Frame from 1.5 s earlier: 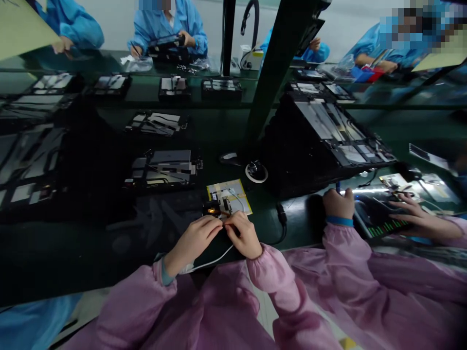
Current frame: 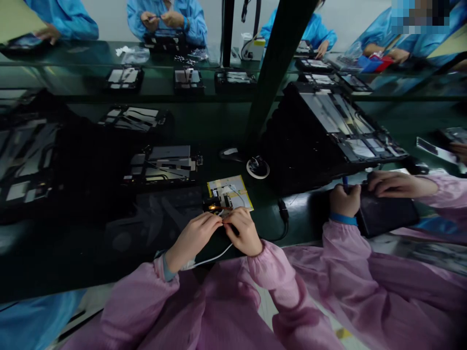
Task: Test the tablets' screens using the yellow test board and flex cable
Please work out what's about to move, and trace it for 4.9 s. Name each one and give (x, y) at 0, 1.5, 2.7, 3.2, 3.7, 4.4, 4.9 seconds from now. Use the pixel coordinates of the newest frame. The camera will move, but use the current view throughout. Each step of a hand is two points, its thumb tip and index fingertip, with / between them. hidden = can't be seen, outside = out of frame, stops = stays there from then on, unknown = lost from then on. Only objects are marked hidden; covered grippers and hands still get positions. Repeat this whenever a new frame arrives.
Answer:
black tablet screen panel: (153, 224) (153, 224) (153, 224) (153, 224) (161, 218) (143, 231) (150, 225)
thin flex cable: (223, 220) (223, 218) (227, 217) (220, 210) stops
left hand: (220, 224)/(222, 226) (220, 226)/(224, 224) (223, 228)/(225, 231) (170, 241)/(174, 228) (110, 238)/(112, 222) (87, 222)/(102, 212) unknown
right hand: (227, 223)/(223, 226) (227, 223)/(223, 226) (236, 196)/(230, 191) (229, 189)/(225, 185) (229, 201)/(222, 193) (197, 234)/(195, 218) (231, 186)/(226, 183)

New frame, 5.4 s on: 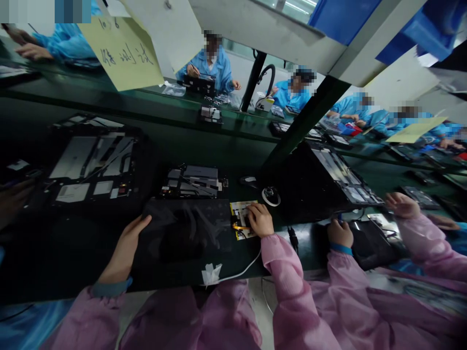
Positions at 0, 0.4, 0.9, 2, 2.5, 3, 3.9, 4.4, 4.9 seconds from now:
left hand: (148, 219)/(149, 217) (146, 212)/(151, 214) (144, 212)/(148, 215) (132, 211)/(155, 212) (150, 217)/(154, 214) (140, 213)/(153, 218) unknown
right hand: (250, 212)/(245, 208) (245, 223)/(238, 214) (207, 232)/(201, 217) (177, 232)/(170, 237) (282, 281)/(283, 278) (276, 275)/(276, 274) (229, 262)/(225, 246) (206, 268)/(198, 255) (195, 270)/(187, 256)

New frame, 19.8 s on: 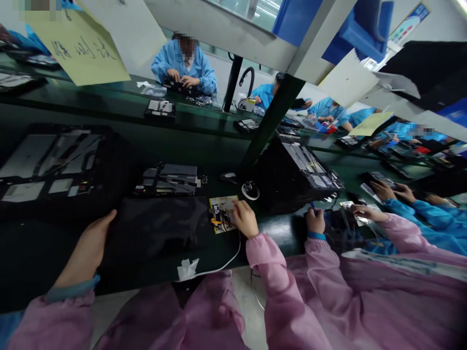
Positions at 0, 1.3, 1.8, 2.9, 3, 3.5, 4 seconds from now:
thin flex cable: (220, 225) (233, 235) (235, 235) (238, 227) (233, 226) hidden hidden
right hand: (234, 209)/(228, 204) (238, 239)/(236, 239) (237, 240)/(234, 239) (251, 229)/(247, 227) (254, 226)/(250, 223) (217, 214)/(216, 215) (217, 211)/(216, 211)

